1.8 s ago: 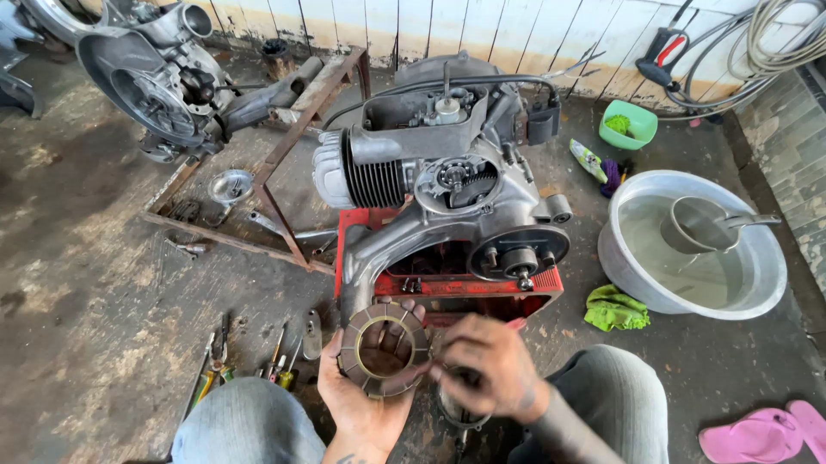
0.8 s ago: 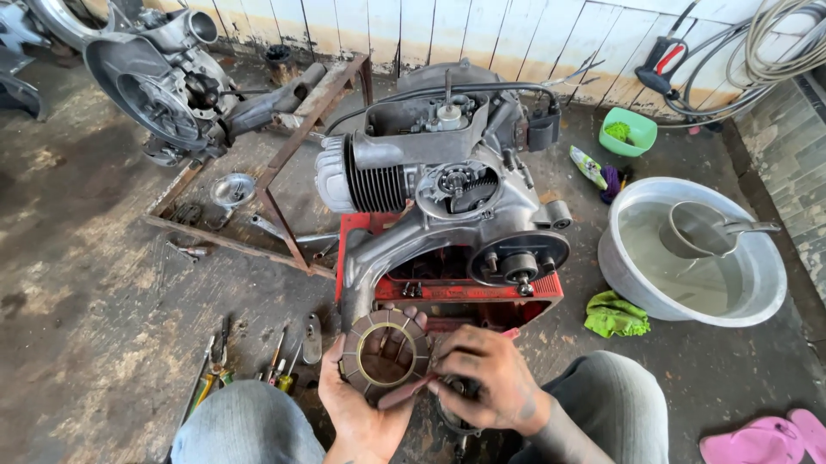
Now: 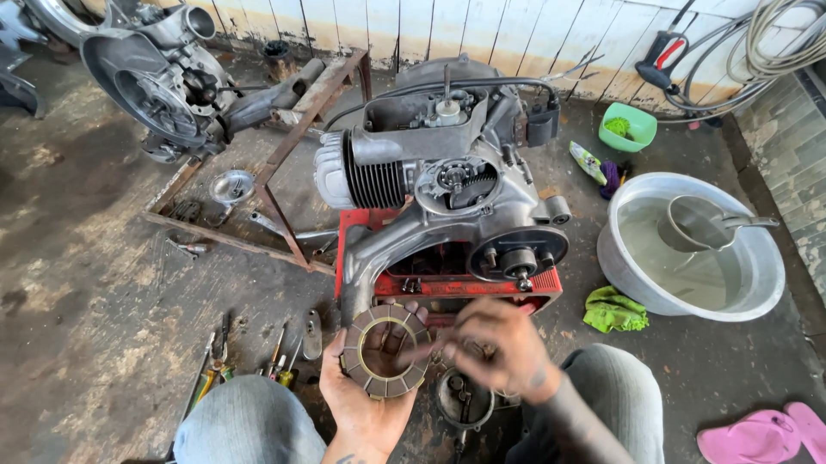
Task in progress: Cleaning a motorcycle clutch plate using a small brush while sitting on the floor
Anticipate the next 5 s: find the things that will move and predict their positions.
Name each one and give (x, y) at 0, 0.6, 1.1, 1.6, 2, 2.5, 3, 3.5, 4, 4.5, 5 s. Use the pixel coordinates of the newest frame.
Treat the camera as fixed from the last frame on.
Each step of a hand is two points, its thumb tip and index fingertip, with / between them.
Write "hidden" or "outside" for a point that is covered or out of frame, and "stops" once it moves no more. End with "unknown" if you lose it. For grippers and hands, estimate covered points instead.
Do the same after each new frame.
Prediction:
small red toothbrush: (458, 336) (437, 367) (464, 326) (450, 353) (436, 370) (460, 332) (454, 358) (454, 352) (458, 342) (437, 379) (470, 323)
right hand: (447, 352)/(452, 345) (430, 383)/(435, 374) (452, 339)/(458, 332) (440, 367)/(447, 363) (429, 387)/(432, 377) (453, 350)/(456, 340) (447, 371)/(454, 366) (445, 368)/(450, 362) (448, 355)/(455, 349) (427, 394)/(433, 387) (459, 336)/(467, 328)

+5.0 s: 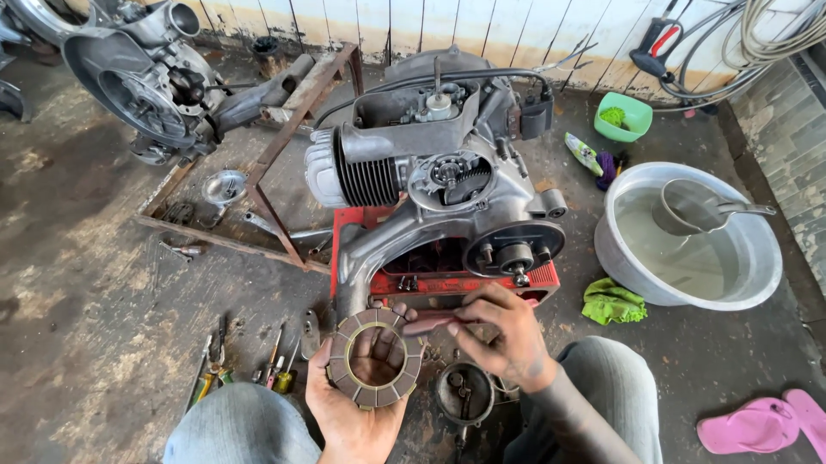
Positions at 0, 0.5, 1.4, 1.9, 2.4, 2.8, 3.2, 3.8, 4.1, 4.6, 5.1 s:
brown segmented clutch plate: (376, 357) (378, 360) (395, 364) (409, 371) (416, 378) (423, 385) (419, 385) (401, 367) (387, 362) (359, 349) (351, 349)
small red toothbrush: (463, 317) (449, 342) (472, 311) (473, 310) (457, 332) (464, 325) (446, 355) (432, 361) (425, 359) (421, 365) (429, 354)
left hand: (334, 342)/(376, 310) (334, 345)/(377, 311) (351, 340)/(400, 319) (375, 343)/(406, 335) (379, 342)/(414, 331) (395, 349)/(444, 336) (393, 347)/(423, 338) (372, 339)/(399, 329) (355, 334)/(390, 319) (310, 337)/(354, 301) (299, 341)/(345, 313)
right hand: (453, 331)/(461, 322) (439, 356)/(447, 349) (462, 322)/(467, 313) (466, 318)/(470, 309) (449, 344)/(452, 334) (454, 336)/(461, 326) (435, 366)/(439, 353) (427, 372)/(430, 363) (418, 371)/(421, 360) (414, 376)/(416, 369) (421, 364)/(431, 360)

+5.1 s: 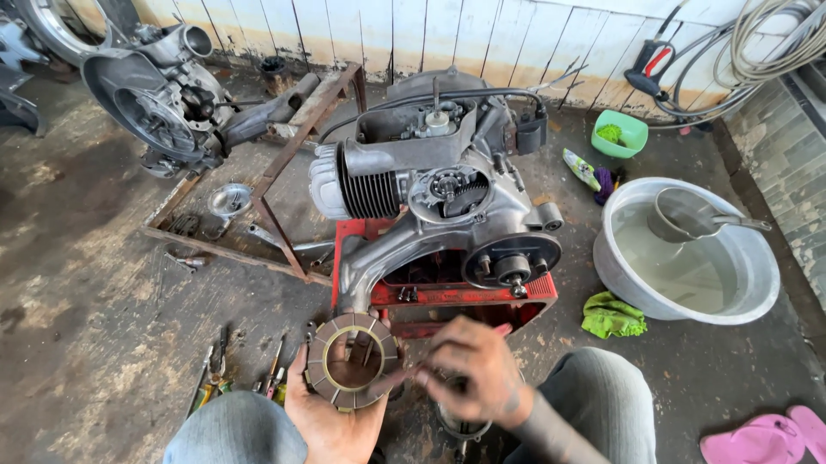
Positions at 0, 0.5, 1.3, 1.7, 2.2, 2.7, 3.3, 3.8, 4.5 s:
small red toothbrush: (430, 365) (445, 342) (431, 366) (426, 376) (454, 328) (422, 380) (439, 360) (440, 352) (455, 336)
left hand: (302, 351)/(347, 323) (303, 350)/(342, 320) (301, 353)/(343, 323) (300, 350)/(349, 317) (303, 347)/(342, 319) (312, 352)/(361, 316) (317, 355)/(359, 321) (312, 350)/(367, 315) (322, 352)/(375, 316)
right hand: (421, 376)/(432, 371) (435, 351)/(445, 344) (421, 376)/(429, 368) (416, 387)/(423, 377) (443, 340)/(451, 333) (413, 393)/(415, 379) (429, 370)/(437, 364) (433, 363)/(441, 357) (442, 347)/(449, 339)

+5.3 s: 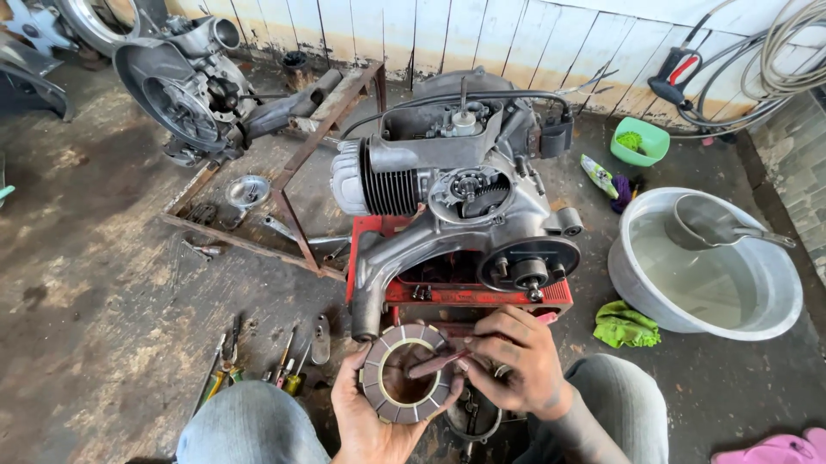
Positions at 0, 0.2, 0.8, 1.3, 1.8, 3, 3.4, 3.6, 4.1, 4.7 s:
brown segmented clutch plate: (408, 372) (416, 376) (428, 385) (434, 393) (429, 385) (406, 365) (396, 361) (391, 359) (375, 356) (371, 356)
small red toothbrush: (471, 351) (492, 327) (478, 341) (472, 338) (470, 341) (442, 381) (452, 364) (444, 378) (444, 377) (450, 375)
left hand: (364, 347)/(414, 329) (374, 351)/(417, 333) (394, 351)/(436, 338) (407, 358)/(454, 347) (401, 346)/(449, 350) (371, 340)/(401, 330) (358, 339)/(393, 322) (350, 337)/(401, 315) (327, 338)/(379, 312) (322, 341)/(377, 308)
right hand: (462, 361)/(467, 349) (483, 337)/(490, 330) (468, 350)/(474, 340) (463, 351)/(468, 340) (459, 352)/(461, 341) (434, 394)/(434, 382) (443, 376)/(445, 364) (434, 391)/(435, 378) (433, 391)/(437, 380) (445, 381)/(448, 369)

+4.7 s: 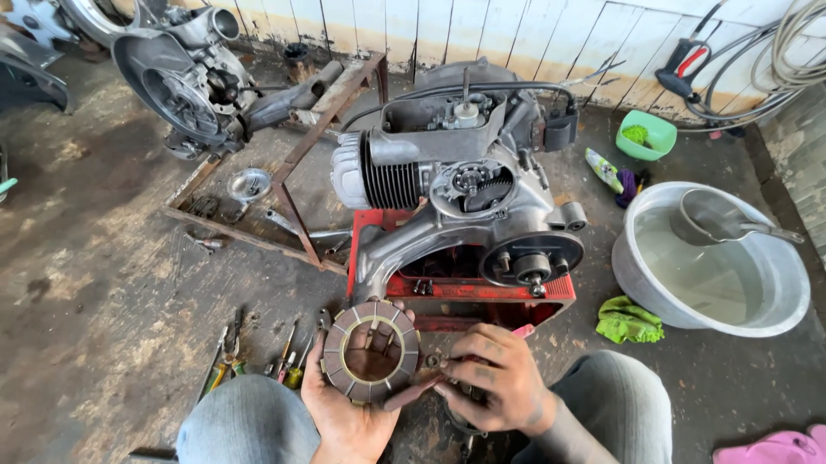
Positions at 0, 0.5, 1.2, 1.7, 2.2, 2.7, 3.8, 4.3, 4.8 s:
brown segmented clutch plate: (372, 352) (373, 355) (396, 364) (416, 374) (431, 384) (439, 389) (430, 373) (411, 356) (380, 345)
small red toothbrush: (452, 371) (458, 357) (470, 352) (487, 329) (492, 323) (476, 336) (450, 371) (445, 363) (446, 350)
left hand: (322, 336)/(378, 303) (324, 339)/(379, 307) (349, 341)/(403, 314) (374, 348)/(425, 327) (399, 349)/(456, 336) (417, 353)/(454, 348) (403, 348)/(437, 336) (383, 333)/(417, 316) (329, 331)/(379, 302)
right hand: (446, 376)/(450, 365) (447, 369)/(452, 357) (461, 364)/(466, 349) (478, 340)/(483, 327) (482, 330)/(488, 320) (460, 351)/(467, 343) (441, 384)/(442, 369) (439, 371)/(442, 360) (434, 360)/(444, 356)

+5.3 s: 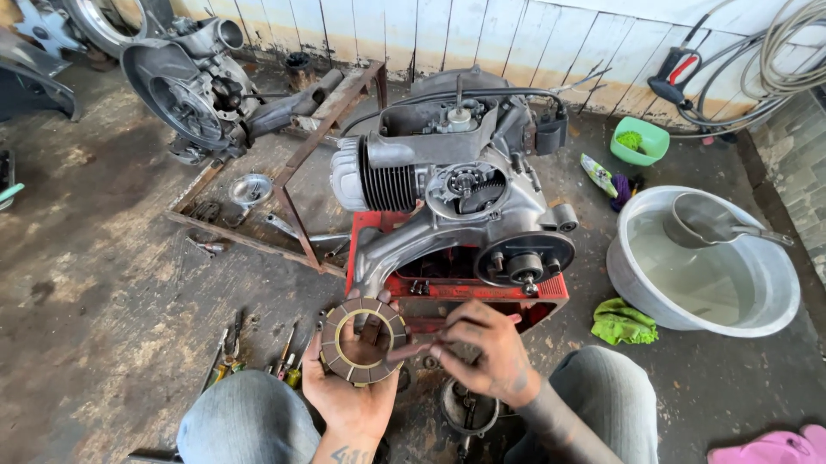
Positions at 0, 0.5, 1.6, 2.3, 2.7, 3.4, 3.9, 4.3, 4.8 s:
brown segmented clutch plate: (364, 340) (369, 346) (376, 344) (397, 366) (403, 375) (306, 307) (302, 268) (417, 312) (441, 322)
small red toothbrush: (448, 340) (434, 365) (463, 329) (478, 329) (466, 340) (643, 294) (685, 324) (659, 358) (614, 320)
left hand: (319, 333)/(355, 296) (323, 335)/(363, 308) (331, 331)/(375, 303) (356, 339)/(408, 324) (361, 352)/(380, 340) (256, 299)/(310, 255) (239, 251)/(309, 241) (380, 275)/(442, 250) (405, 288)/(463, 277)
right hand: (436, 351)/(441, 345) (423, 378)/(428, 369) (453, 340)/(460, 331) (466, 336)/(472, 327) (458, 350)/(466, 341) (625, 295)/(637, 284) (674, 322)/(694, 319) (658, 375)/(666, 362) (641, 342)/(622, 313)

